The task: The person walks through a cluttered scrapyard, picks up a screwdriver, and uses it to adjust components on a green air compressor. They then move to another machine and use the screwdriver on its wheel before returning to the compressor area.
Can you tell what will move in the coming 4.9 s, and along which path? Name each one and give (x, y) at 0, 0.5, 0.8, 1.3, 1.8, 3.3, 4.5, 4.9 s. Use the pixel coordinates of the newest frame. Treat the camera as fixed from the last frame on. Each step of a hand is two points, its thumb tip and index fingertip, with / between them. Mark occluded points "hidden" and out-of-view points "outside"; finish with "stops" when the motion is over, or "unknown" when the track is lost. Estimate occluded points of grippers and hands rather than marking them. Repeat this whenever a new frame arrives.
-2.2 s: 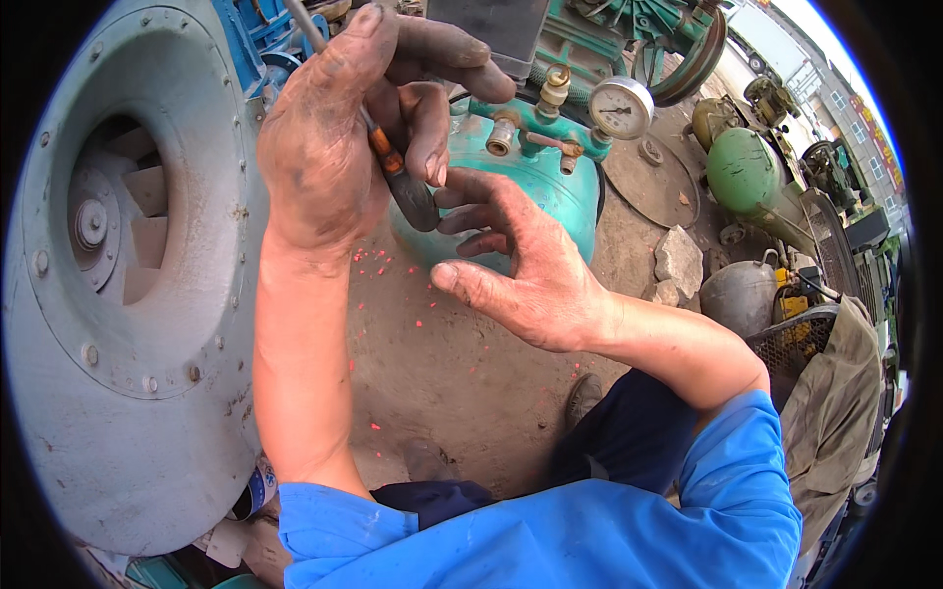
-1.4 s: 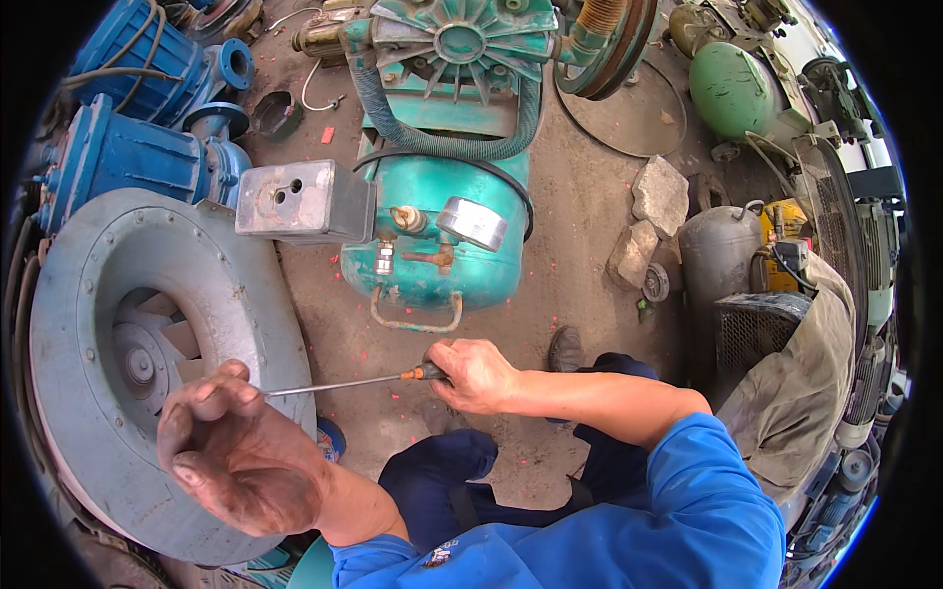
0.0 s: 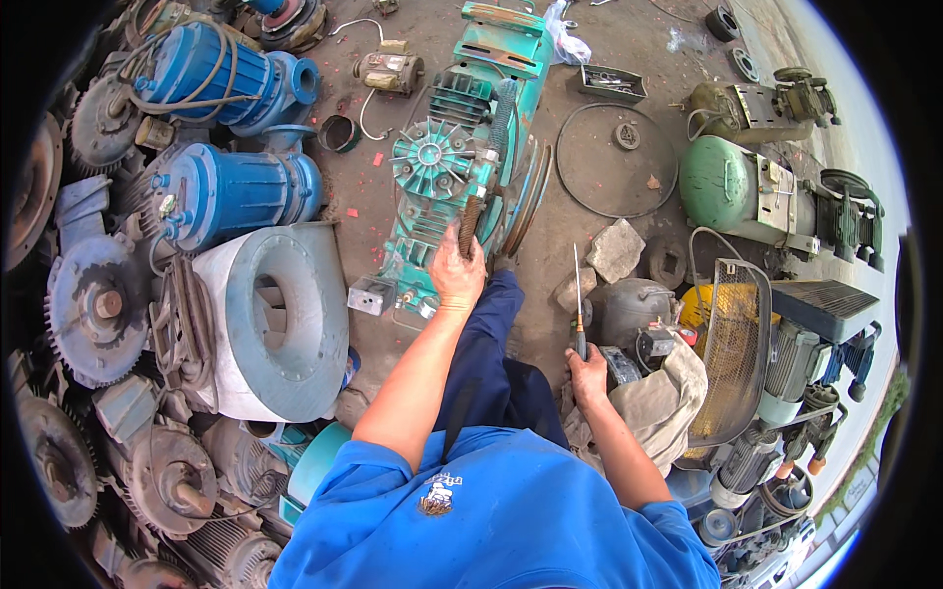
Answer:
long screwdriver with black and orange handle: (579, 318) (599, 149) (506, 74) (423, 111) (434, 145) (447, 163) (440, 155) (436, 147)
left hand: (472, 241)/(455, 220) (513, 265)/(492, 234) (519, 263)/(497, 235) (511, 274)/(480, 254) (393, 223)/(395, 224) (420, 222)/(421, 223) (418, 220)/(423, 218) (405, 221)/(408, 218)
right hand: (568, 350)/(572, 354) (592, 192)/(605, 194) (517, 104)/(526, 92) (443, 92)/(439, 88) (433, 125)/(434, 124) (462, 118)/(461, 117) (443, 124)/(441, 129) (442, 114)/(442, 120)

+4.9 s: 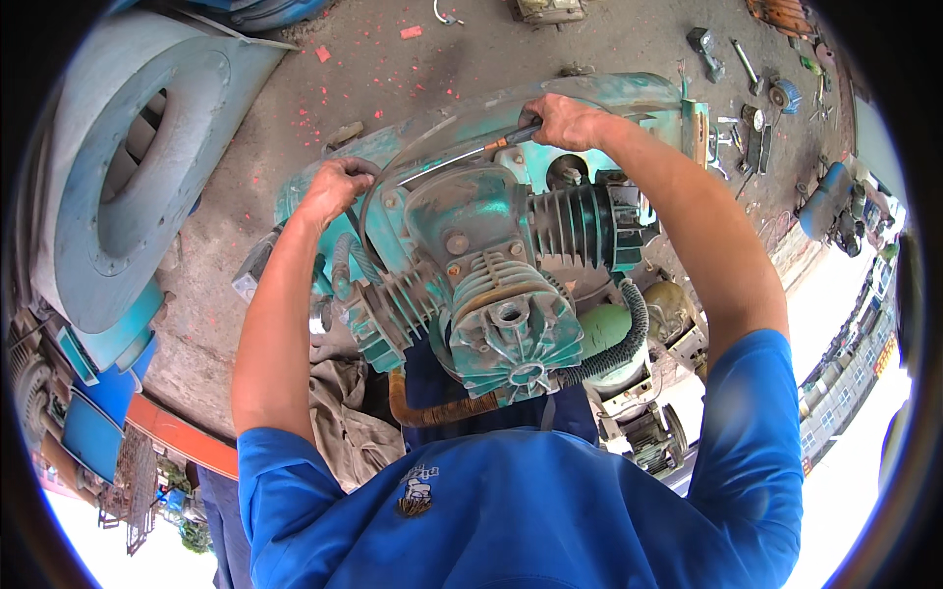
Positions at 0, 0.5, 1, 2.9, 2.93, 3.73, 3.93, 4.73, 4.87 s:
long screwdriver with black and orange handle: (491, 147) (626, 109) (475, 296) (198, 471) (196, 471) (171, 492) (176, 493) (180, 489) (182, 487)
left hand: (370, 181)/(375, 175) (309, 279)/(308, 261) (403, 370)/(405, 365) (300, 426)/(304, 419) (297, 427)/(301, 420) (235, 455)/(238, 450) (233, 442)/(234, 438) (216, 474)/(218, 471) (210, 475)/(211, 471)
right hand: (543, 136)/(531, 131) (659, 141)/(647, 114) (560, 347)/(540, 276) (188, 472)/(189, 464) (187, 472)/(187, 464) (164, 492)/(165, 486) (168, 492)/(169, 488) (171, 487)/(171, 486) (175, 485)/(176, 484)

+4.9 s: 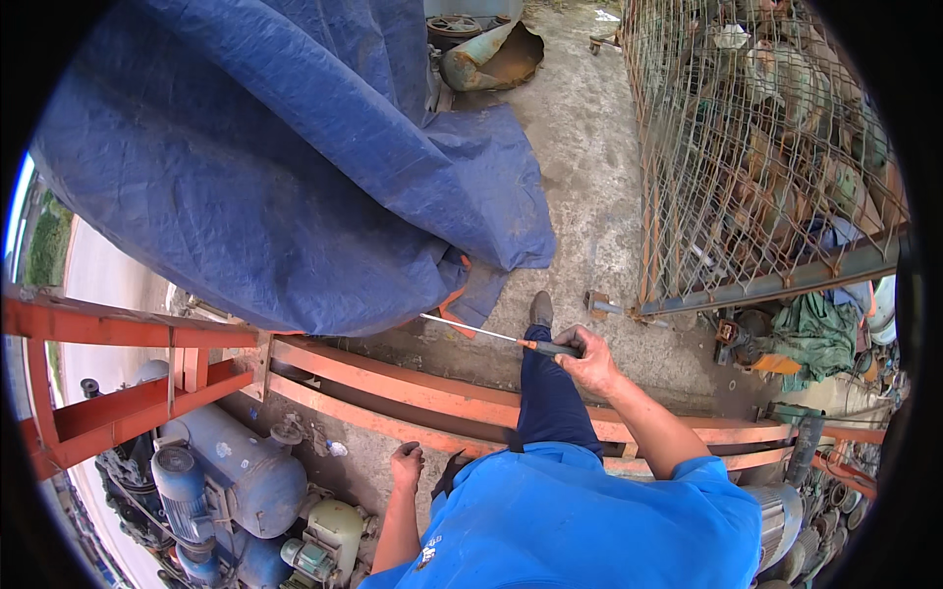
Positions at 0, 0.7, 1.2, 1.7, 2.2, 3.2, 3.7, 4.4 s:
long screwdriver with black and orange handle: (526, 343) (563, 159) (580, 53) (539, 9) (508, 4) (474, 38) stops
left hand: (420, 446)/(421, 440) (598, 166)/(586, 157) (600, 51)/(597, 48) (558, 5)/(551, 6) (481, 7)/(482, 10) (454, 46)/(458, 49) stops
right hand: (559, 356)/(558, 343) (602, 170)/(598, 158) (608, 61)/(606, 57) (562, 10)/(558, 8) (525, 3)/(522, 2) (487, 36)/(483, 33) stops

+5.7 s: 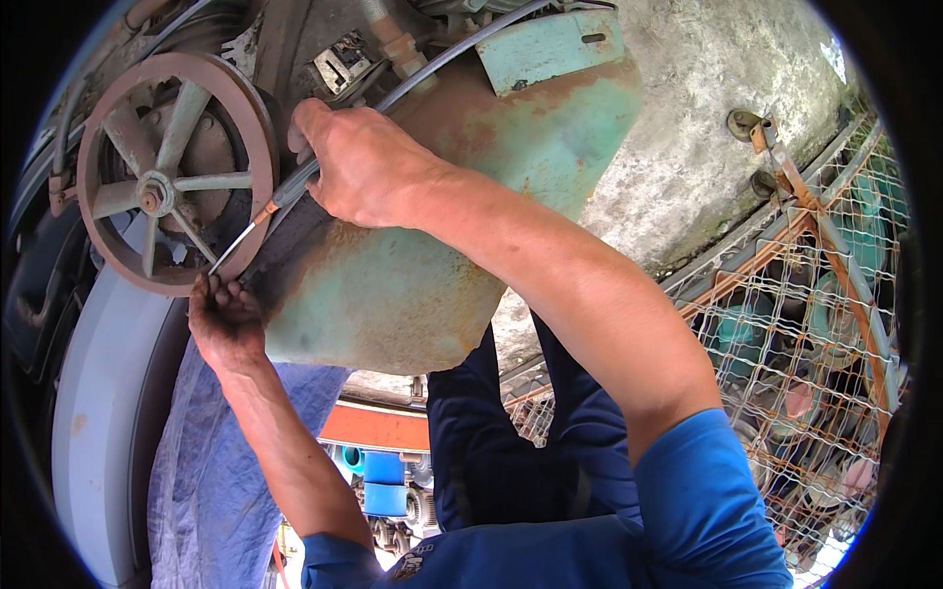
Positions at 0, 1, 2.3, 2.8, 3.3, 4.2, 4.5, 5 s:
long screwdriver with black and orange handle: (261, 216) (321, 148) (430, 223) (433, 436) (536, 467) (476, 433) (435, 428) (344, 366)
left hand: (196, 278)/(202, 278) (233, 222)/(251, 221) (310, 361)/(320, 354) (380, 436)/(397, 418) (465, 479)/(469, 468) (480, 439)/(483, 432) (462, 451)/(465, 446) (484, 454)/(486, 449)
right hand: (325, 179)/(322, 142) (416, 92)/(405, 67) (514, 266)/(521, 226) (481, 447)/(478, 423) (567, 478)/(572, 450) (506, 455)/(520, 435) (457, 446)/(464, 427) (354, 372)/(344, 360)

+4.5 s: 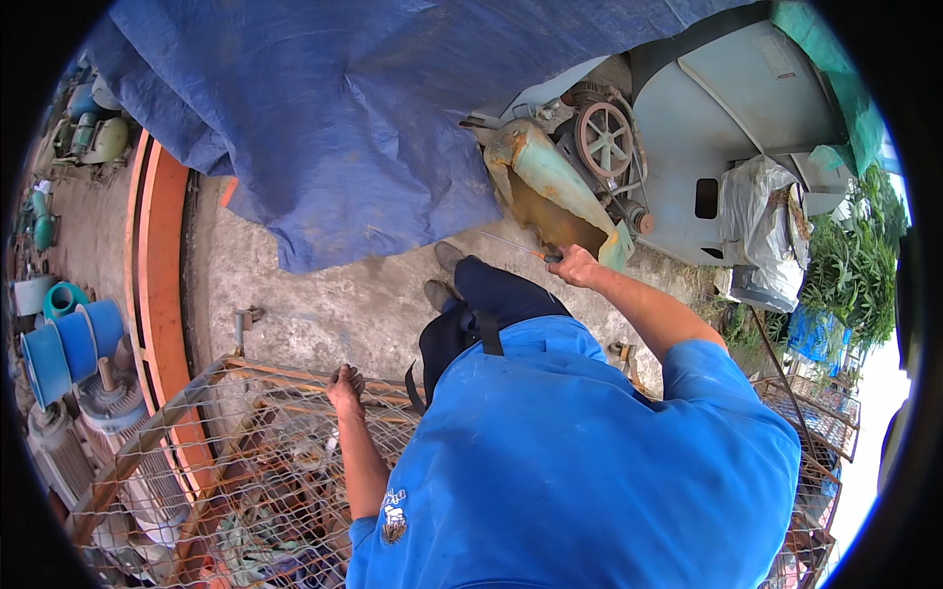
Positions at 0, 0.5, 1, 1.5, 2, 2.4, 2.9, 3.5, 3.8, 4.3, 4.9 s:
long screwdriver with black and orange handle: (536, 255) (451, 198) (352, 168) (301, 175) (190, 166) (176, 136) (158, 160) (102, 173) (87, 178) (68, 184) (51, 187)
left hand: (344, 365)/(348, 365) (339, 398)/(345, 397) (280, 359)/(282, 362) (219, 360)/(223, 361) (174, 335)/(181, 336) (155, 333)/(160, 334) (95, 260)/(100, 263) unknown
right hand: (547, 268)/(560, 264) (463, 206)/(471, 198) (360, 176)/(371, 167) (308, 179)/(316, 169) (195, 166)/(201, 158) (181, 139)/(185, 133) (155, 168)/(163, 164) (109, 147)/(115, 147) (103, 163)/(109, 158) (68, 183)/(71, 177) (50, 190)/(52, 184)

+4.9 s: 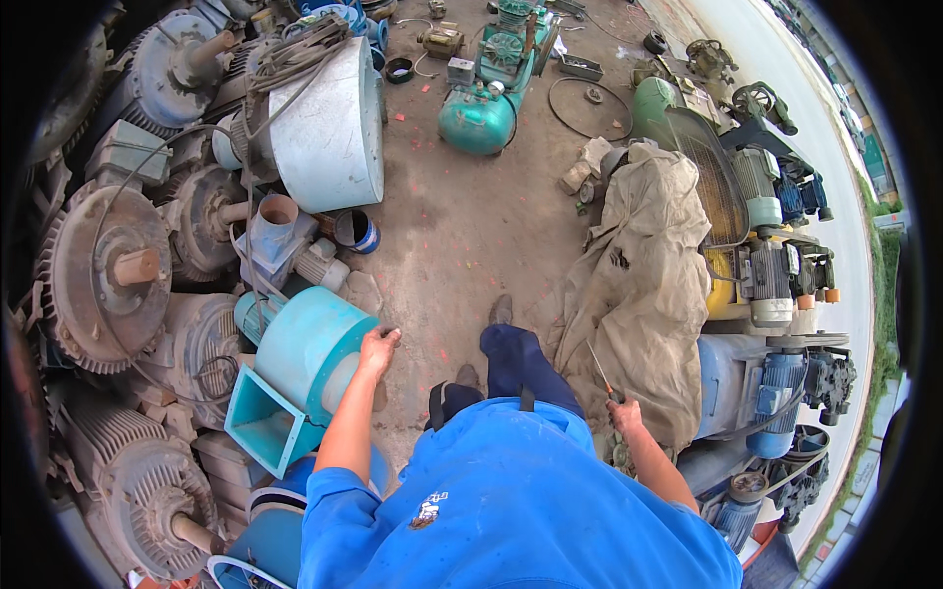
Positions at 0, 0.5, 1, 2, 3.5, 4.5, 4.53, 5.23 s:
long screwdriver with black and orange handle: (609, 387) (586, 214) (578, 177) (558, 151) (639, 138) (639, 74) (642, 75) (630, 59)
left hand: (398, 332)/(396, 332) (378, 309)/(374, 314) (410, 130)/(409, 132) (423, 111)/(420, 114) (531, 56)/(520, 58) (511, 67)/(503, 71) (510, 68)/(502, 72) (516, 67)/(510, 72)
right hand: (606, 403)/(611, 406) (590, 230)/(598, 235) (582, 182)/(593, 193) (564, 155)/(575, 165) (643, 142)/(649, 152) (644, 73)/(650, 82) (646, 75)/(652, 83) (637, 60)/(643, 66)

